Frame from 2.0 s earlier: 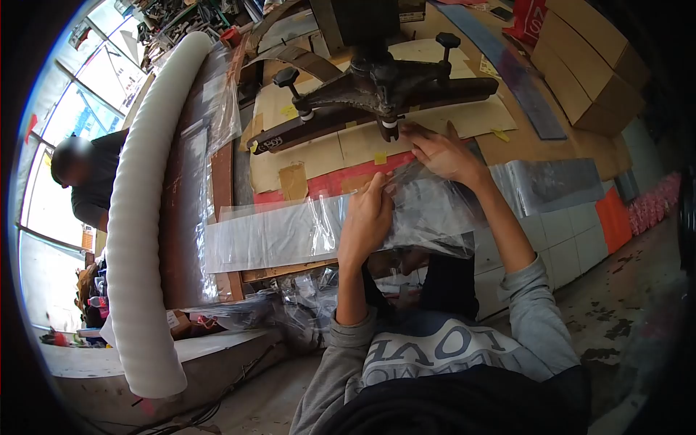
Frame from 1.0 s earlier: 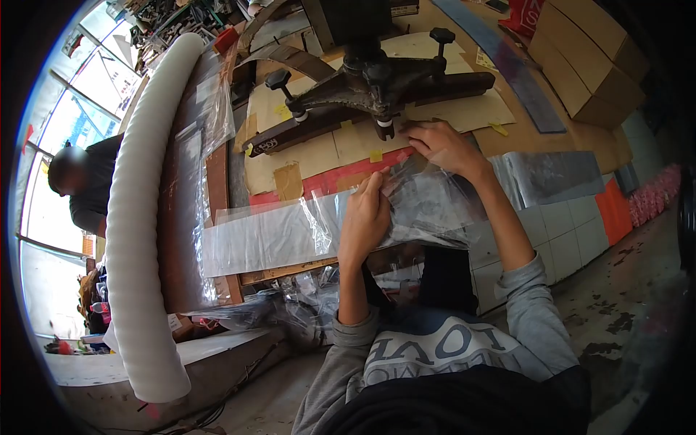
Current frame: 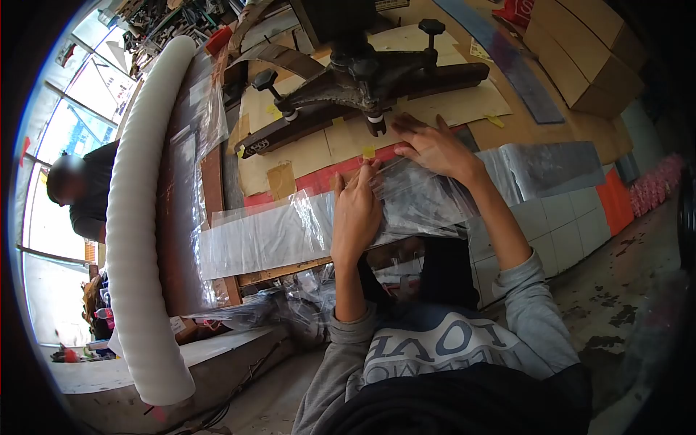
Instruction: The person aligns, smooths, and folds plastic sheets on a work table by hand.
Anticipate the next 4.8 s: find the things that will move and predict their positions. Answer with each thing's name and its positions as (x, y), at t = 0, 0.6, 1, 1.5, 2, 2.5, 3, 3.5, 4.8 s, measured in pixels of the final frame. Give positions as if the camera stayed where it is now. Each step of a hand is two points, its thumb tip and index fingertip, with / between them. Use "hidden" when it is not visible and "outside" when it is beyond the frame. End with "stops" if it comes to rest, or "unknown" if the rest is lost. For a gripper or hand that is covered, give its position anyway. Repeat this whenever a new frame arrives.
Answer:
right hand: (398, 153)/(395, 126) (397, 147)/(392, 121) (399, 147)/(391, 118) (400, 145)/(391, 116) (401, 145)/(392, 115) (401, 144)/(393, 117) (414, 163)/(407, 144) (414, 159)/(408, 144) unknown

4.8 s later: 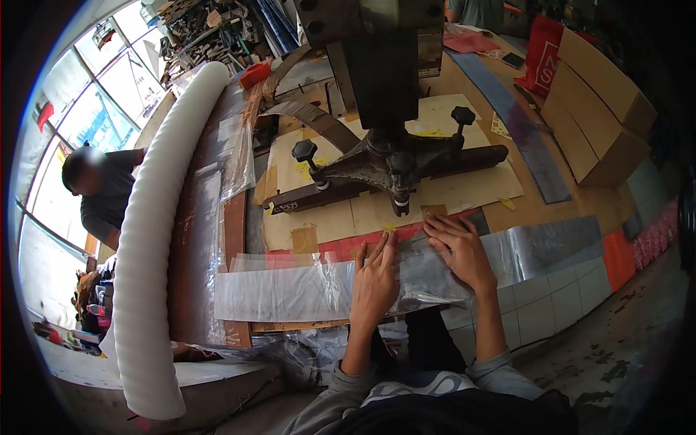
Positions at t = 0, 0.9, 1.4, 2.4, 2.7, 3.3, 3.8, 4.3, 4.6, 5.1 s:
small clear plastic sheet: (426, 268) (427, 276) (418, 297) (431, 300) (440, 301) (440, 299) (435, 295) (430, 292) (429, 290) (428, 280)
left hand: (389, 264)/(390, 234) (395, 265)/(394, 260) (392, 285)/(378, 281) (441, 344)/(438, 324) (454, 337)/(449, 323) (437, 328)/(405, 294) (429, 328)/(396, 297) (418, 323)/(410, 305) (416, 321)/(411, 306) (411, 308)/(406, 294)

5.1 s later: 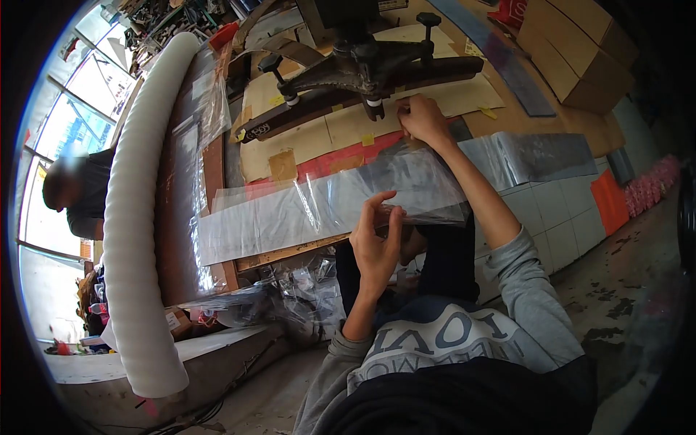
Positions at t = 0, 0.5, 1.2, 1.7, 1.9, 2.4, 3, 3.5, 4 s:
left hand: (397, 209)/(390, 195) (385, 205)/(379, 191) (388, 208)/(383, 197) (388, 207)/(383, 196) (389, 206)/(384, 195) (388, 204)/(385, 193) stops
right hand: (399, 112)/(401, 118) (398, 110)/(398, 116) (393, 111)/(394, 118) (395, 113)/(395, 122) (396, 113)/(395, 122) (395, 113)/(396, 117) (516, 368)/(535, 400) (487, 390)/(506, 374) (453, 362)/(460, 349)

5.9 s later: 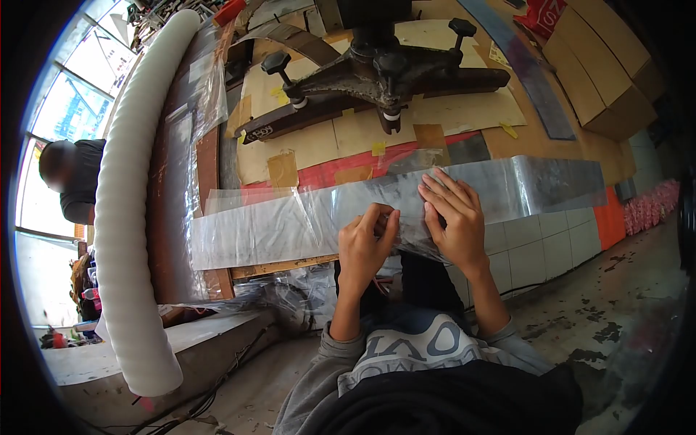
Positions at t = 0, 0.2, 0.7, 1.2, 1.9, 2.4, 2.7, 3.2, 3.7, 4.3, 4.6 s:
small clear plastic sheet: (409, 209) (409, 210) (422, 221) (432, 226) (433, 232) (431, 235) (427, 232) (424, 228) (417, 216) (426, 213) (426, 212)
left hand: (396, 214)/(390, 215) (395, 215)/(391, 214) (405, 238)/(403, 225) (411, 263)/(412, 258) (423, 290)/(424, 283) (419, 287)/(420, 278) (418, 285)/(417, 276) (414, 279)/(414, 271) (399, 246)/(401, 238) (399, 236)/(400, 228) (399, 235)/(400, 227)

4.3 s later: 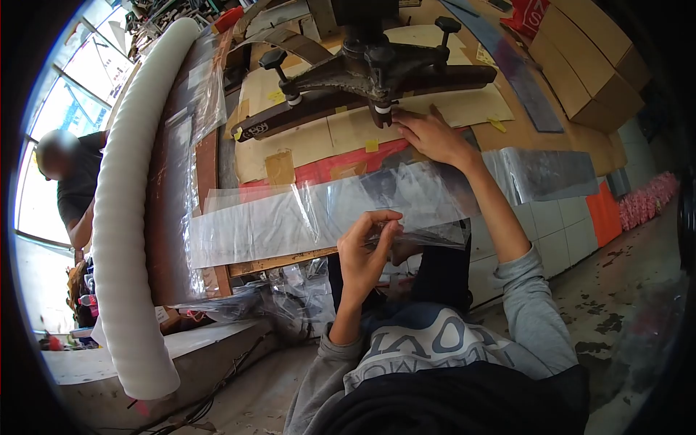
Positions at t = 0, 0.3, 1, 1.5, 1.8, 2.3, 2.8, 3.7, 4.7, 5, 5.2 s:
small clear plastic sheet: (420, 202) (420, 202) (417, 200) (415, 202) (413, 197) (414, 195) (414, 195) (414, 196) (410, 193) (395, 194) (393, 195)
left hand: (393, 223)/(394, 216) (394, 222)/(395, 215) (390, 221)/(392, 215) (390, 222)/(391, 216) (390, 218)/(390, 210) (393, 220)/(388, 205) (395, 222)/(387, 205) (393, 223)/(387, 207) (397, 214)/(389, 197) (392, 223)/(384, 207) (392, 224)/(385, 208)
right hand: (399, 130)/(391, 117) (402, 129)/(390, 117) (400, 126)/(390, 117) (396, 156)/(401, 132) (392, 152)/(398, 127) (392, 146)/(398, 125) (393, 145)/(396, 123) (391, 144)/(397, 122) (392, 149)/(394, 120) (406, 185)/(406, 156) (415, 181)/(412, 165)

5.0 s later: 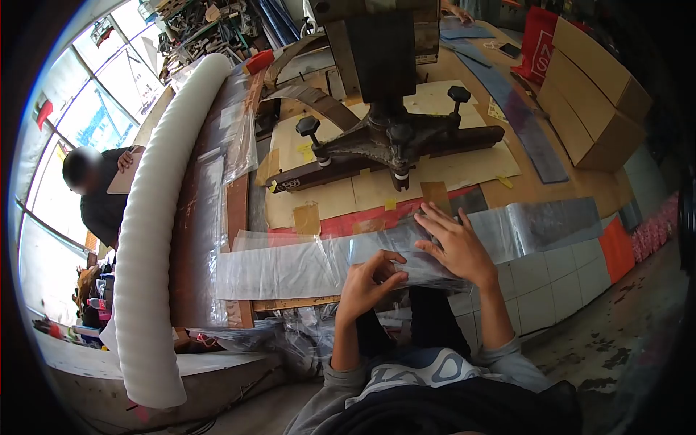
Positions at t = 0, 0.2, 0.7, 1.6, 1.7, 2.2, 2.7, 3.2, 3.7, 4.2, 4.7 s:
small clear plastic sheet: (409, 250) (407, 251) (405, 250) (404, 250) (405, 250) (404, 250) (407, 249) (426, 259) (426, 274) (430, 286) (437, 293)

